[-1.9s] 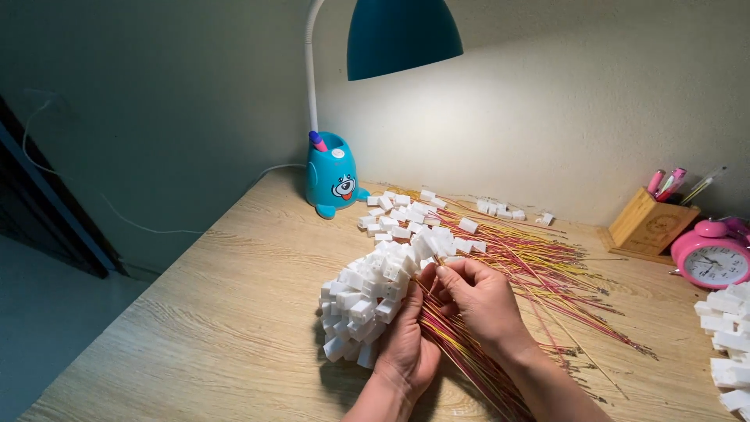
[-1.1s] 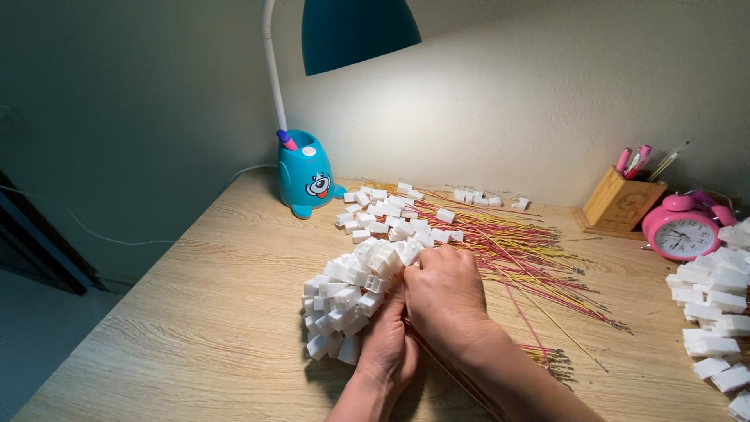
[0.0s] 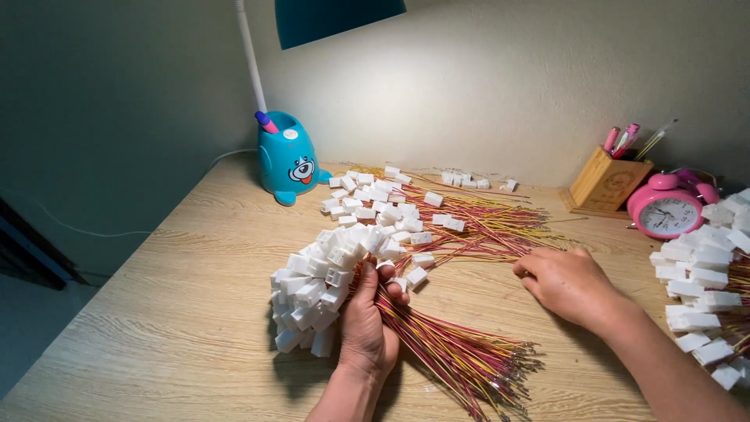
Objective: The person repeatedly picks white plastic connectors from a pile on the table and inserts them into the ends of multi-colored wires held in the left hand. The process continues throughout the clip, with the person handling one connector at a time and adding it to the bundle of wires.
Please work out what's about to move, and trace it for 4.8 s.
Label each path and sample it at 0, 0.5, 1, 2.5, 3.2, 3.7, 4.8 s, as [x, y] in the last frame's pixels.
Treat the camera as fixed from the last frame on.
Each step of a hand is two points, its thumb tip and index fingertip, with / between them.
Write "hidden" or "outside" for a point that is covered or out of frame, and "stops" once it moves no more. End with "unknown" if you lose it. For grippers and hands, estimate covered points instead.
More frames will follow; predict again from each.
small bunch of wires with white connectors: [455, 224] [456, 225] [446, 219] [448, 203] [467, 169] hidden [383, 242]
left hand: [368, 261]/[375, 258] [366, 261]/[379, 260] [368, 260]/[380, 261] [369, 261]/[379, 262] [370, 261]/[382, 264] [369, 261]/[384, 267] [373, 262]/[395, 255]
right hand: [520, 277]/[513, 275] [467, 227]/[469, 221] [456, 222]/[455, 222] [464, 205]/[456, 209] [478, 181]/[468, 181] unknown

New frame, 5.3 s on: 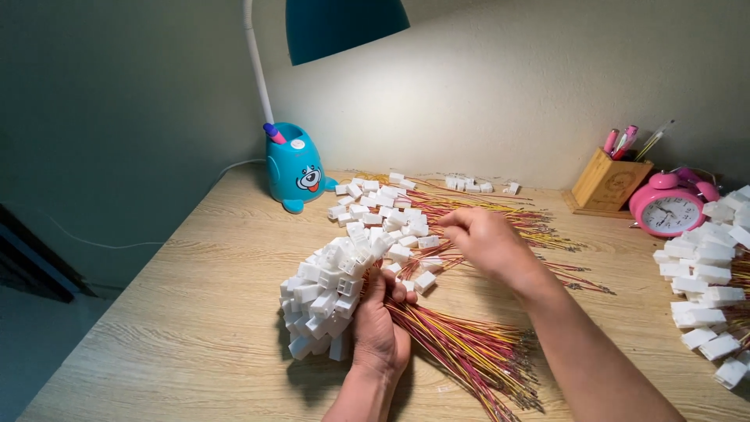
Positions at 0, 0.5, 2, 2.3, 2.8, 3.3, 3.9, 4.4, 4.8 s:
small bunch of wires with white connectors: hidden [430, 239] [448, 211] [403, 244] [407, 247] [430, 222] [440, 253] [433, 253] [429, 274]
right hand: [440, 235]/[435, 228] [440, 238]/[437, 238] [461, 214]/[456, 213] [410, 247]/[412, 242] [418, 260]/[417, 254] [442, 231]/[435, 240] [463, 253]/[459, 264] [452, 245]/[451, 258] [428, 285]/[420, 283]

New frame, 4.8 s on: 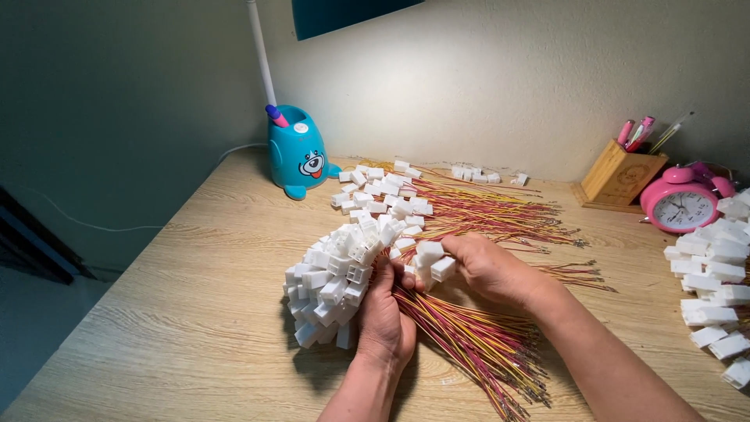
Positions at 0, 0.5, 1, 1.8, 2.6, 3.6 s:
large bundle of red and yellow wires with white connectors: [348, 279] [348, 278] [349, 283] [349, 282] [282, 317] [307, 294]
small bunch of wires with white connectors: [437, 263] [454, 233] [392, 231] hidden hidden hidden
loose pile of red and yellow wires with white connectors: [435, 205] [435, 205] [435, 205] [435, 205] [435, 205] [464, 217]
left hand: [382, 256]/[398, 263] [382, 256]/[393, 259] [384, 259]/[403, 258] [387, 254]/[401, 237] [312, 272]/[319, 271] [334, 273]/[340, 264]
right hand: [435, 273]/[428, 271] [457, 239]/[456, 252] [412, 256]/[388, 248] [398, 276]/[400, 238] [563, 304]/[564, 298] [487, 231]/[484, 224]

